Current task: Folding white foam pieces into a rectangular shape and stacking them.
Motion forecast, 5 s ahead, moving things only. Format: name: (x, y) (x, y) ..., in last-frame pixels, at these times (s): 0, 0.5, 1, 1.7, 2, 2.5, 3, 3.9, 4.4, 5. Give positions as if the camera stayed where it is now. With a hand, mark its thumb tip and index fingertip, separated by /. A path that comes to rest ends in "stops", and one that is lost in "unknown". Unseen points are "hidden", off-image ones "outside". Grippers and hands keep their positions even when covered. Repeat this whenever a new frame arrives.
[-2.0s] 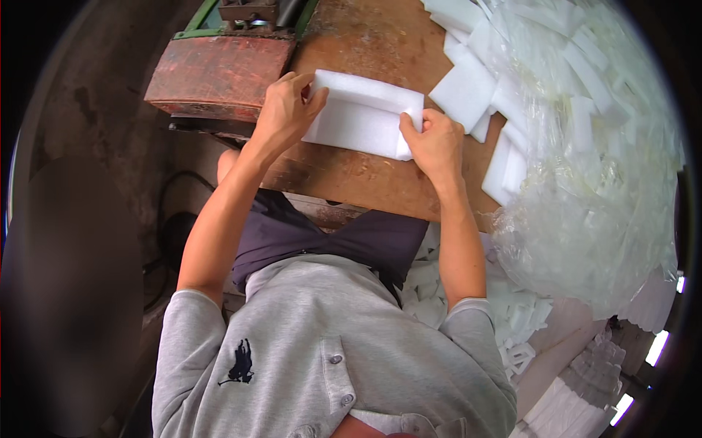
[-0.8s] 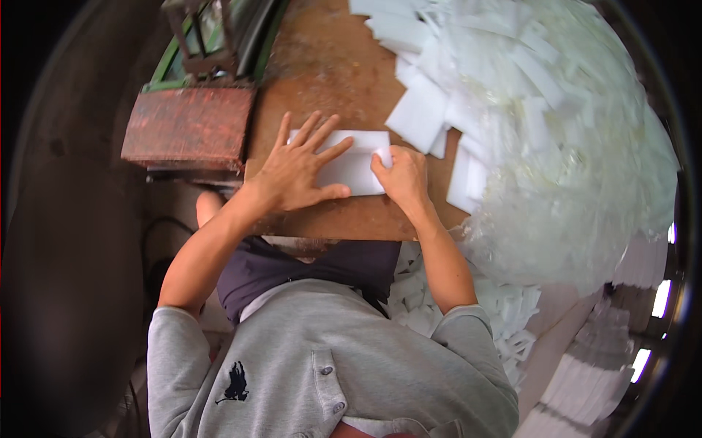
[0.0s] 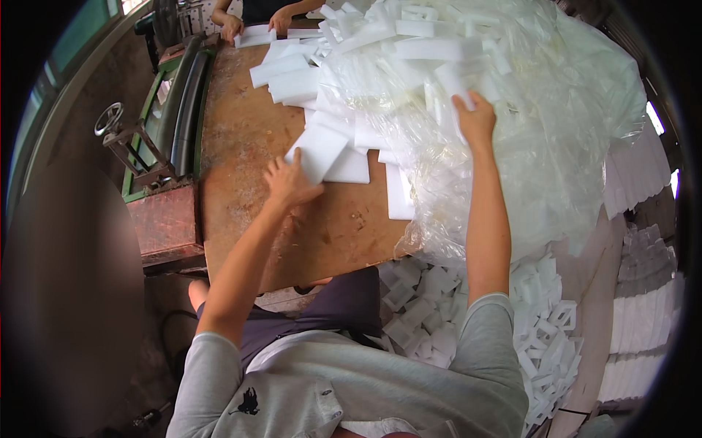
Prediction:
U-shaped white foam piece: (441, 51) (505, 59) (107, 210) (130, 150) (171, 134) (234, 185) (236, 195) (247, 194) (262, 192) (615, 221)
flat white foam rectangle: (318, 151) (254, 217) (249, 220) (249, 220) (249, 220) (249, 220) (249, 220) (246, 224) (263, 222) hidden
flat white foam rectangle: (349, 166) (349, 166) (349, 166) (349, 166) (349, 166) (349, 166) (349, 166) (349, 166) (349, 166) (324, 162)
left hand: (315, 185)/(294, 142) (242, 228)/(220, 185) (113, 241)/(110, 239) (134, 165)/(130, 167) (145, 144)/(148, 156) (208, 198)/(197, 191) (213, 202)/(204, 194) (274, 227)/(271, 192) (235, 198)/(230, 163) (351, 185)/(335, 168)
right hand: (449, 97)/(461, 90) (514, 149)/(502, 127) (271, 217)/(259, 213) (216, 142)/(218, 149) (213, 137)/(226, 134) (282, 189)/(293, 189) (278, 195)/(295, 195) (281, 202)/(292, 199) (289, 197)/(301, 197) (457, 91)/(471, 69)

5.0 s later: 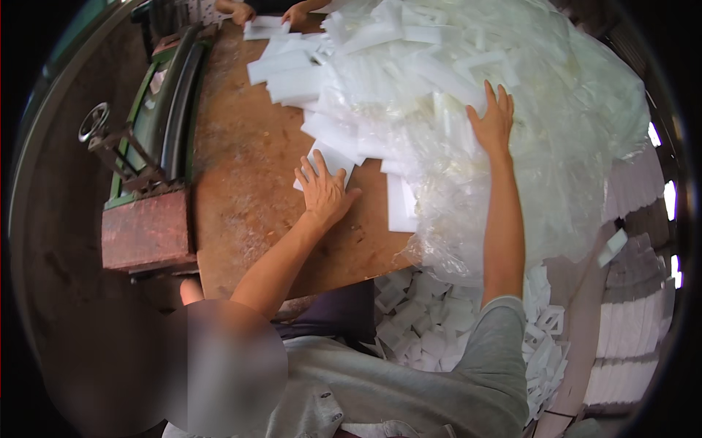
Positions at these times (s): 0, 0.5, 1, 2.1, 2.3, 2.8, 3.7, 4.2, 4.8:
U-shaped white foam piece: (452, 77) (406, 100) (213, 231) (148, 142) (180, 121) (231, 183) (247, 193) (248, 191) (281, 184)
flat white foam rectangle: (327, 166) (256, 230) (249, 225) (249, 225) (249, 225) (249, 225) (257, 222) (257, 221) (272, 224)
left hand: (354, 193)/(339, 173) (242, 245)/(227, 190) (186, 252)/(173, 239) (132, 146)/(132, 144) (138, 143)/(141, 144) (201, 193)/(190, 186) (219, 199)/(211, 192) (219, 201)/(211, 195) (268, 227)/(264, 189)
right hand: (469, 104)/(485, 83) (458, 143)/(426, 142) (259, 209)/(253, 226) (199, 136)/(216, 139) (208, 125)/(222, 123) (282, 191)/(297, 191) (287, 198)/(304, 198) (288, 199)/(303, 200) (293, 202)/(306, 200)

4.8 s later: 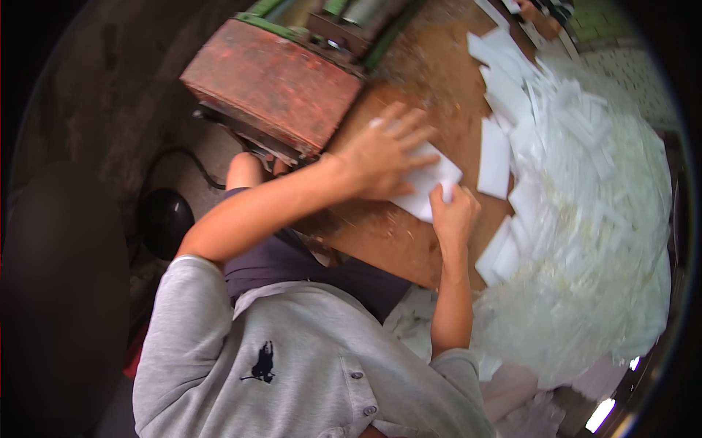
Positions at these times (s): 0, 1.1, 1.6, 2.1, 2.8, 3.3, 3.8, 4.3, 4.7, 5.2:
U-shaped white foam piece: (426, 150) (574, 398) hidden hidden hidden hidden hidden hidden hidden hidden
U-shaped white foam piece: hidden (611, 215) (615, 219) (440, 201) (220, 33) outside outside (462, 68) (451, 166) (435, 180)
flat white foam rectangle: (495, 159) (481, 147) (443, 170) (420, 180) (388, 173) (393, 179) stops
left hand: (408, 188)/(435, 155) (459, 175)/(479, 162) (419, 197)/(436, 155) (401, 208)/(407, 122) (173, 59)/(160, 57) outside outside outside (390, 129)/(374, 108) (376, 134)/(363, 122)
right hand: (437, 182)/(445, 189) (584, 224)/(598, 225) (594, 221)/(601, 219) (468, 232)/(446, 224) (385, 208)/(391, 169) (412, 147)/(420, 127) (396, 39)/(402, 48) (469, 106)/(476, 112) (442, 188)/(450, 194) (436, 193)/(445, 203)

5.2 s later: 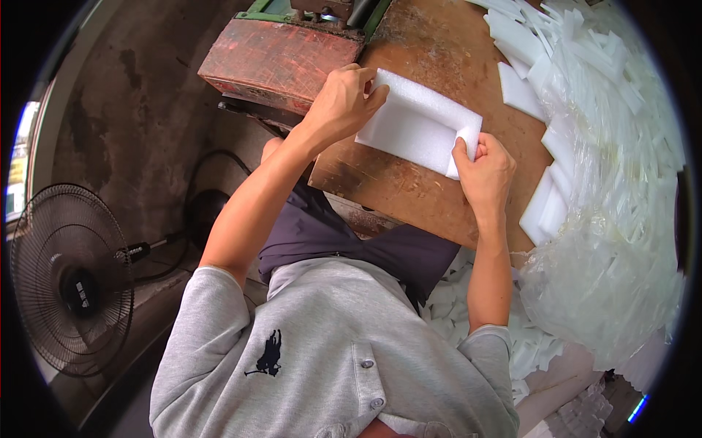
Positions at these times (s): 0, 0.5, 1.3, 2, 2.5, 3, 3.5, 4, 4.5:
U-shaped white foam piece: (430, 101) (431, 99) (406, 96) (449, 97) hidden hidden hidden hidden hidden
flat white foam rectangle: (410, 131) (407, 133) (425, 142) (424, 146) hidden hidden hidden hidden hidden
U-shaped white foam piece: hidden hidden hidden hidden (631, 101) (631, 101) (642, 109) (443, 122) (294, 84)
flat white foam rectangle: (513, 36) (513, 36) (513, 36) (513, 36) (513, 36) (518, 70) (466, 142) (402, 155) (402, 155)
flat white foam rectangle: (521, 91) (521, 91) (521, 91) (521, 91) (521, 91) (521, 91) (521, 91) (521, 91) (524, 144)
left hand: (382, 88)/(369, 80) (378, 87)/(365, 84) (474, 204)/(495, 168) (424, 115)/(433, 73) (492, 58)/(515, 21) (482, 87)/(516, 63) (418, 169)/(469, 121) (388, 134)/(367, 83) (245, 104)/(233, 92)
right hand: (459, 141)/(472, 151) (455, 136)/(466, 136) (461, 146)/(475, 155) (465, 146)/(475, 157) (609, 340)/(612, 315) (627, 118)/(640, 103) (645, 142)/(649, 130) (480, 181)/(474, 168) (465, 142)/(470, 122)

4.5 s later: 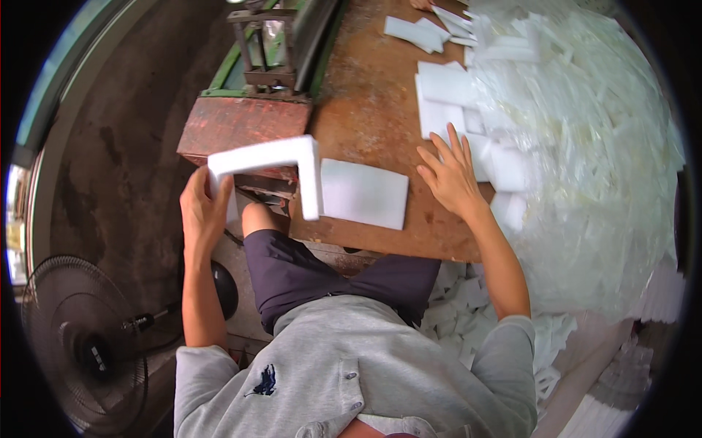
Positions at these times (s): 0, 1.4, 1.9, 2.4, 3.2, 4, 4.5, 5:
U-shaped white foam piece: (263, 154) (328, 52) (382, 124) (371, 162) (370, 168) (395, 176) (401, 179) hidden
flat white foam rectangle: (364, 194) (364, 194) (364, 194) (364, 194) (360, 201) (403, 207) (399, 212) hidden
left hand: (225, 177)/(213, 168) (272, 47)/(271, 46) (307, 116)/(297, 106) (328, 166)/(315, 157) (328, 169)/(315, 170) (431, 252)/(439, 224) (389, 218)/(406, 169) (434, 148)/(407, 119)
right hand: (418, 172)/(418, 152) (341, 66)/(355, 71) (416, 153)/(429, 164) (406, 189)/(415, 191) (402, 196)/(413, 201) (429, 197)/(444, 199) (425, 198)/(432, 195) (618, 295)/(625, 261)

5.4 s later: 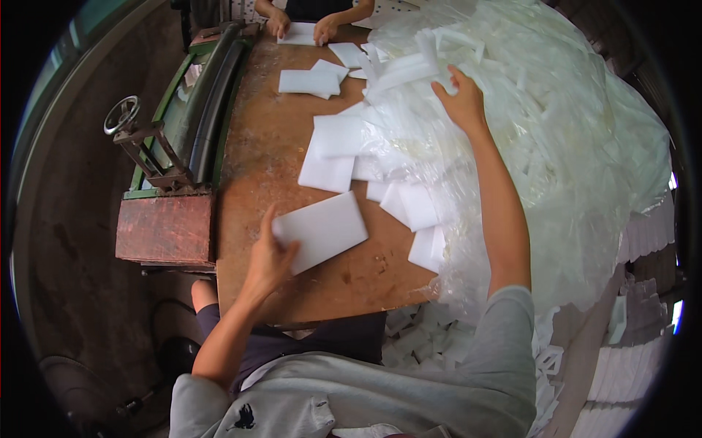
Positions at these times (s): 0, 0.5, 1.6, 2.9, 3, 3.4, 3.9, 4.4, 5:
U-shaped white foam piece: (452, 44) (457, 39) (251, 280) (141, 136) (144, 133) (179, 138) (280, 117) (276, 210) (257, 225)
flat white foam rectangle: (320, 231) (277, 269) (261, 251) stops
left hand: (296, 242)/(273, 203) (280, 302)/(271, 251) (227, 300)/(212, 284) (126, 150)/(124, 146) (131, 146)/(128, 142) (153, 144)/(154, 142) (222, 253)/(213, 239) (221, 222)/(210, 211) (235, 225)/(219, 229)
right hand: (435, 84)/(456, 68) (475, 75)/(487, 75) (292, 280)/(275, 243) (288, 201)/(285, 183) (285, 199)/(283, 182) (225, 137)/(238, 144) (317, 133)/(331, 137) (324, 219)/(338, 222) (306, 232)/(321, 234)

